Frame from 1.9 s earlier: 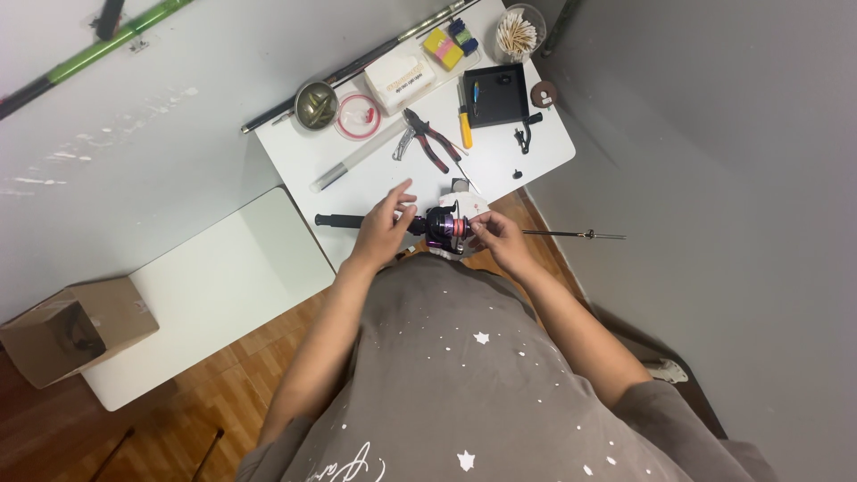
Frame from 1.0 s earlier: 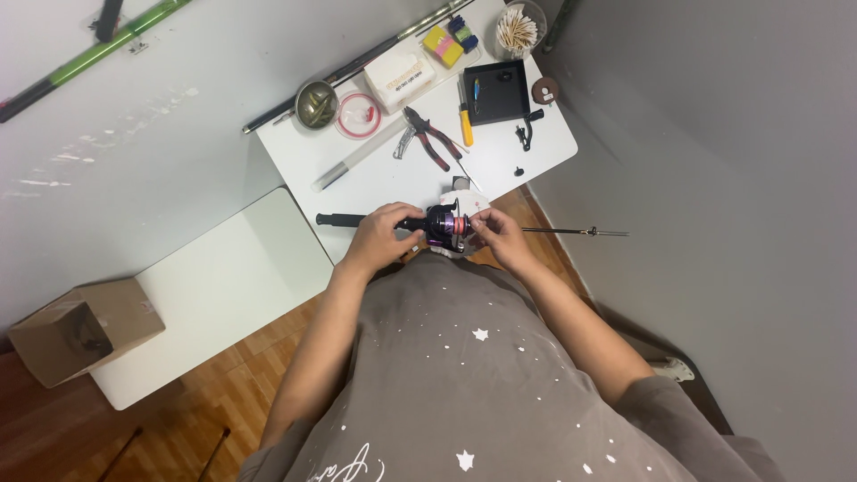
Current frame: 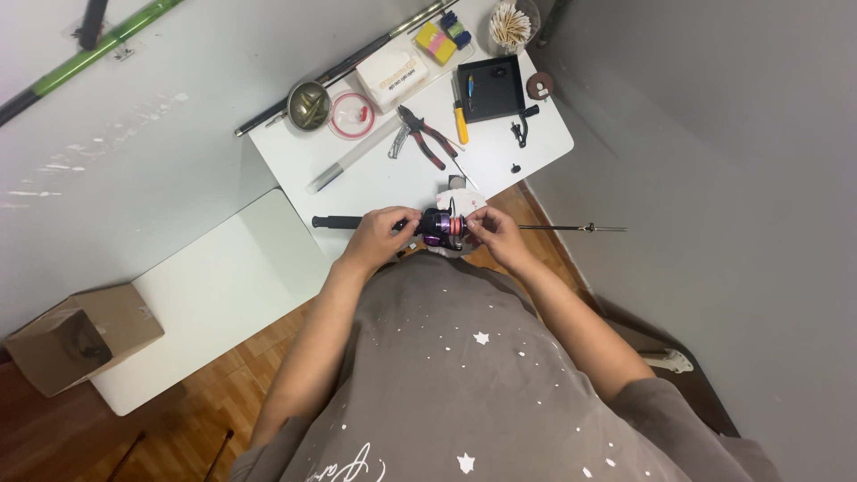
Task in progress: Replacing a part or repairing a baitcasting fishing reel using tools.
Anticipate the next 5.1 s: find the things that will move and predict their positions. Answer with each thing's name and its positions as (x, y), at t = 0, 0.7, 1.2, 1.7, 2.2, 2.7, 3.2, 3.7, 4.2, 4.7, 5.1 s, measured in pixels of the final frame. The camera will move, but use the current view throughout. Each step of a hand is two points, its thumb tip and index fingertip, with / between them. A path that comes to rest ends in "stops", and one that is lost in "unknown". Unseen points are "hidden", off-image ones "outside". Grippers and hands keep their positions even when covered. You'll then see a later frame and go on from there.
left hand: (415, 222)/(416, 216) (436, 235)/(444, 210) (439, 235)/(443, 211) (439, 254)/(436, 207) (439, 207)/(422, 202) (445, 218)/(442, 192) (453, 239)/(453, 210) stops

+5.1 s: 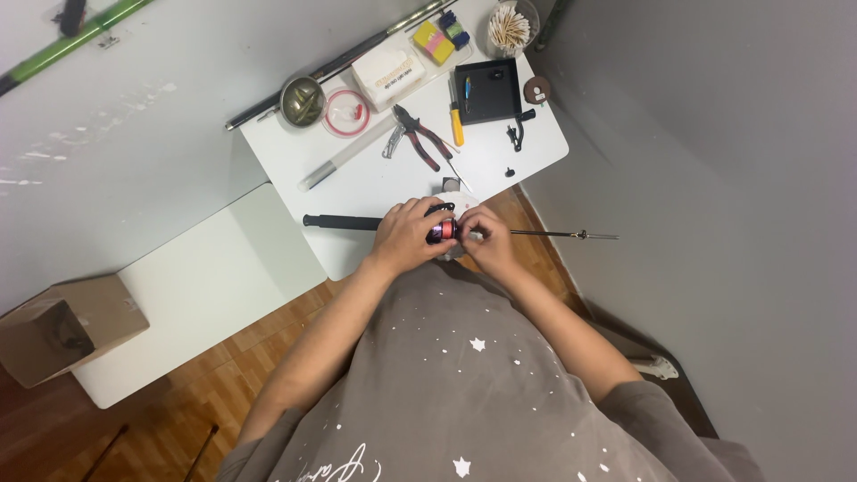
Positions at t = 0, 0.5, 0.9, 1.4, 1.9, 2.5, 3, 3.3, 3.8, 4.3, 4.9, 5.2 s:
right hand: (461, 237)/(467, 236) (464, 224)/(463, 225) (463, 220)/(465, 226) (463, 221)/(461, 224) (461, 235)/(465, 224) (462, 231)/(470, 228) (463, 233)/(464, 222) (460, 239)/(466, 229) (463, 229)/(467, 224) (459, 236)/(465, 229) (465, 225)/(463, 236) (462, 227)/(462, 235)

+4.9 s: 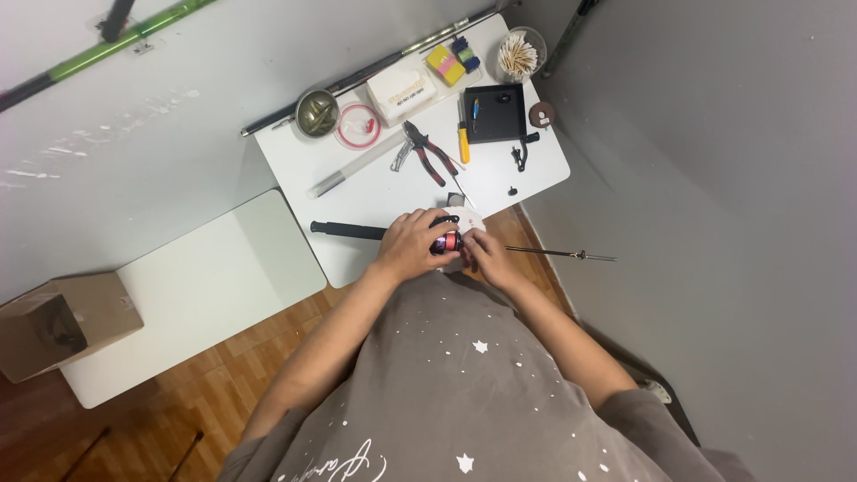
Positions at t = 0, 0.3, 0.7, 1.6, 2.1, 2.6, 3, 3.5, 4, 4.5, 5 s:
right hand: (467, 239)/(465, 250) (464, 241)/(464, 248) (465, 246)/(469, 241) (466, 244)/(471, 243) (467, 238)/(466, 238) (463, 246)/(469, 241) (468, 239)/(470, 232) (466, 240)/(470, 234) (469, 243)/(472, 239) (465, 239)/(469, 233) (466, 248)/(472, 246)

